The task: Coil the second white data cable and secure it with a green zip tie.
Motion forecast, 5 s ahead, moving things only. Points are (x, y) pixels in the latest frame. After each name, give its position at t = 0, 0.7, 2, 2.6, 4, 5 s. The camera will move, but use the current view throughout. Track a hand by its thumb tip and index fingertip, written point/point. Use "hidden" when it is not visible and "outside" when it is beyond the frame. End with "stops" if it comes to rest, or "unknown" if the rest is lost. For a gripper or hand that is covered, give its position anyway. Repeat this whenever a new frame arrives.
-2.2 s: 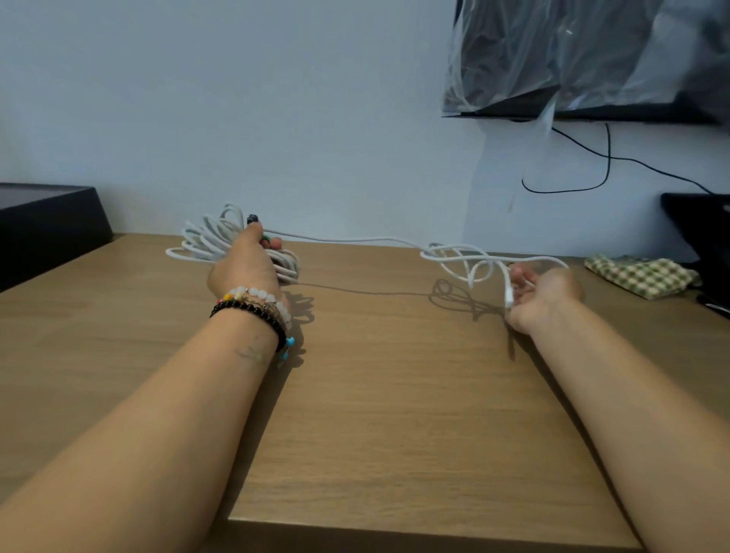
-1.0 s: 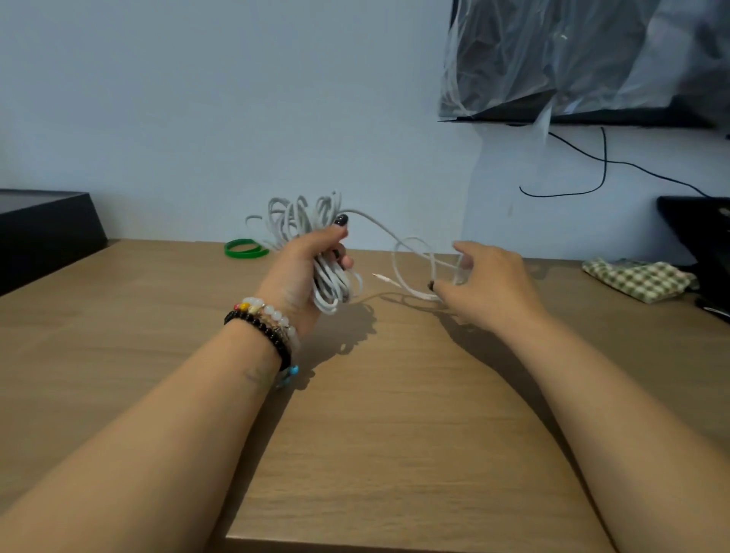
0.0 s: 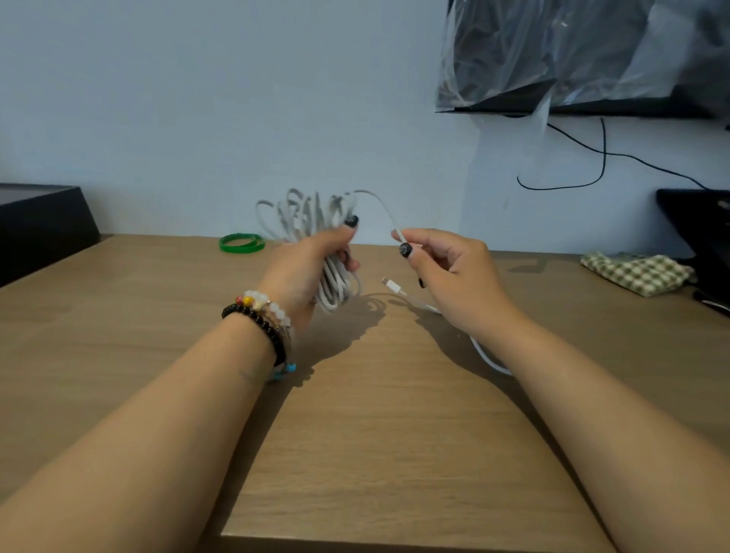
white data cable: (319, 234) (339, 248) (335, 245) (350, 264) (328, 259) (288, 243)
left hand: (351, 231)/(347, 244) (385, 244)/(371, 246) (375, 263)/(356, 269) (389, 289)/(374, 279) (328, 276)/(312, 282) (326, 223)/(313, 235)
right hand: (409, 247)/(391, 232) (396, 262)/(375, 255) (421, 296)/(418, 291) (435, 279)/(430, 274) (464, 232)/(470, 255) (364, 320)/(350, 299)

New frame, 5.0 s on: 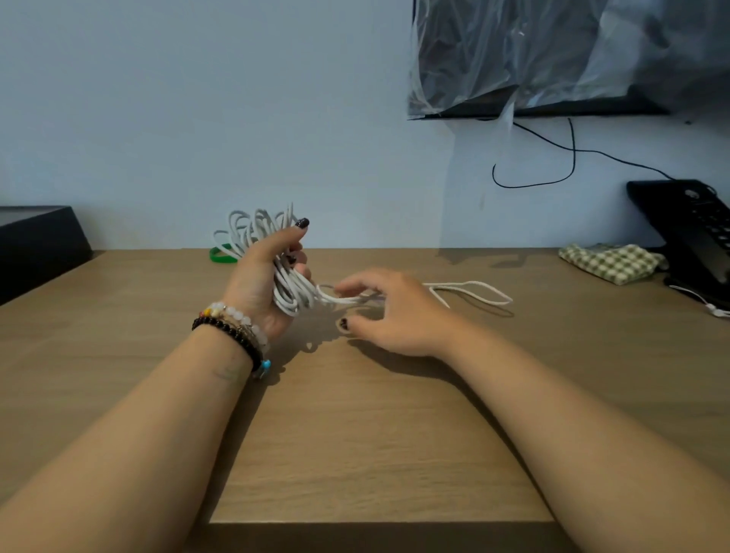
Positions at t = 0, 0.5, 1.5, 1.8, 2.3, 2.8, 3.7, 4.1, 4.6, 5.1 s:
white data cable: (271, 251) (281, 244) (322, 264) (326, 266) (316, 263) (295, 261) (277, 258) (260, 256) (303, 248) (363, 282)
left hand: (306, 230)/(294, 242) (320, 243)/(305, 254) (354, 274)/(345, 274) (360, 281)/(350, 284) (353, 270)/(338, 274) (334, 263)/(314, 266) (309, 258)/(294, 268) (294, 254)/(279, 267) (334, 255)/(323, 254) (394, 304)/(391, 293)
right hand: (348, 320)/(334, 301) (445, 231)/(428, 260) (378, 302)/(366, 271) (379, 292)/(376, 289) (426, 245)/(431, 244) (476, 232)/(471, 224) (504, 213)/(510, 207) (530, 220)/(540, 218) (470, 213)/(440, 223) (482, 191)/(449, 215)

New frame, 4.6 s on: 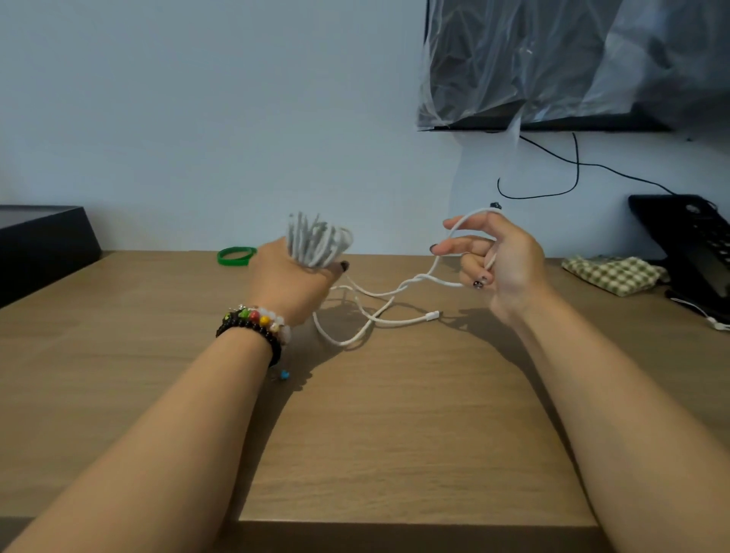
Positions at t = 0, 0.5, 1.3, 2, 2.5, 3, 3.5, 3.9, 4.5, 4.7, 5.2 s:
white data cable: (314, 253) (372, 288) (339, 256) (287, 239) (273, 241) (354, 284) (346, 285) (336, 293) (289, 249) (286, 244) (328, 261)
left hand: (343, 261)/(333, 260) (402, 310)/(399, 299) (375, 280)/(383, 263) (319, 231)/(309, 231) (301, 221)/(294, 229) (390, 279)/(404, 287) (389, 290)/(384, 288) (385, 316)/(366, 310) (322, 242)/(291, 260) (318, 236)/(292, 255) (365, 246)/(357, 260)
right hand: (477, 223)/(448, 232) (490, 203)/(459, 225) (477, 201)/(444, 231) (361, 303)/(348, 262) (403, 261)/(399, 277) (390, 256)/(388, 259) (387, 254)/(385, 254) (378, 263)/(384, 261) (375, 234)/(389, 253) (393, 245)/(395, 258) (380, 258)/(375, 259)

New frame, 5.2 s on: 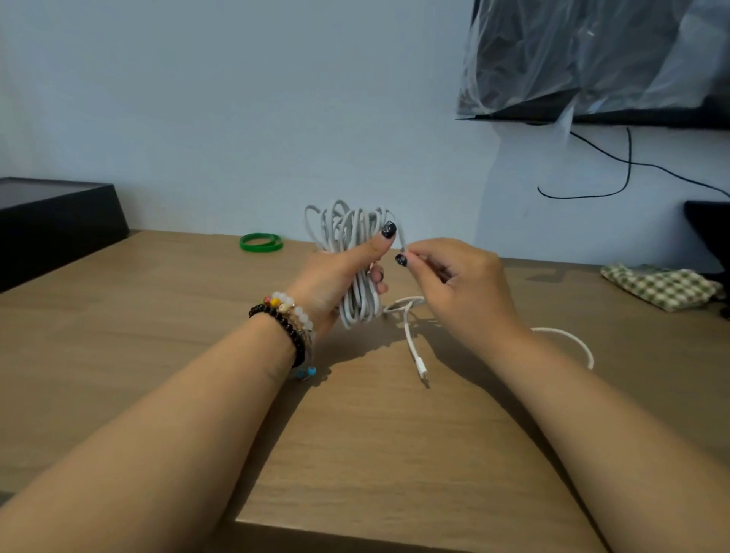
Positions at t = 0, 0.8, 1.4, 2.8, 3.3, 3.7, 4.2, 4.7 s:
white data cable: (354, 253) (332, 237) (307, 230) (267, 225) (285, 218) (283, 212) (269, 212) (279, 215)
left hand: (395, 240)/(384, 254) (367, 225)/(358, 237) (344, 214)/(322, 235) (301, 209)/(298, 212) (319, 194)/(306, 209) (320, 190)/(311, 209) (304, 189)/(295, 201) (312, 199)/(303, 210)
right hand: (409, 253)/(403, 254) (382, 271)/(378, 272) (395, 260)/(399, 274) (449, 329)/(442, 334) (385, 313)/(368, 307) (419, 271)/(438, 273) (440, 246)/(447, 254) (459, 219)/(502, 262)

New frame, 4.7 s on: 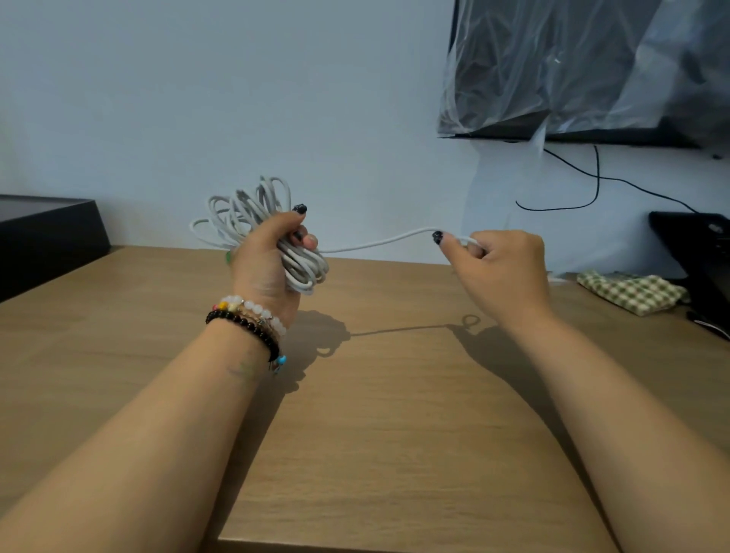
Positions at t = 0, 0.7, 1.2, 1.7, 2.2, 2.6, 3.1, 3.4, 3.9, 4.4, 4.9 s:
white data cable: (269, 231) (315, 242) (349, 259) (357, 271) (337, 266) (294, 239) (304, 237) (304, 239) (338, 257) (359, 277) (339, 260)
left hand: (301, 215)/(293, 226) (355, 243)/(351, 251) (394, 276)/(388, 277) (390, 293)/(386, 289) (365, 285)/(358, 278) (333, 236)/(322, 239) (343, 227)/(341, 234) (338, 220)/(325, 232) (372, 266)/(368, 256) (401, 306)/(392, 280) (373, 273)/(371, 277)
right hand: (443, 233)/(484, 273) (430, 244)/(421, 234) (432, 245)/(426, 241) (436, 241)/(434, 244) (460, 241)/(459, 252) (405, 337)/(424, 320) (406, 279)/(395, 299) (419, 299)/(402, 314) (408, 275)/(395, 291) (413, 272)/(404, 292) (432, 273)/(420, 286)

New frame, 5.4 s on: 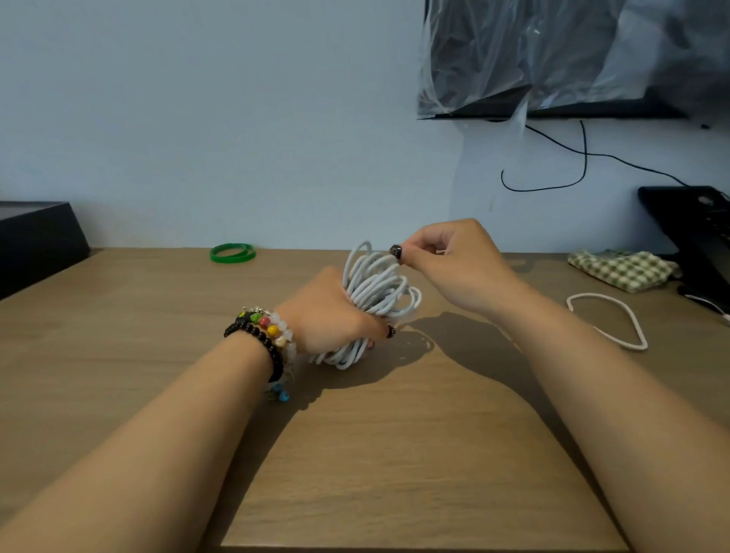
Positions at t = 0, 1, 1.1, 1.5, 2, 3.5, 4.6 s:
white data cable: (370, 299) (328, 261) stops
left hand: (387, 327)/(381, 317) (360, 262)/(359, 263) (364, 265)/(362, 262) (361, 273)/(370, 265) (365, 261)/(369, 260) (363, 268)/(351, 270) (358, 278)/(353, 282)
right hand: (398, 247)/(395, 262) (379, 267)/(370, 290) (375, 270)/(367, 296) (377, 267)/(373, 295) (371, 270)/(372, 298) (374, 320)/(388, 338) (397, 266)/(388, 283)

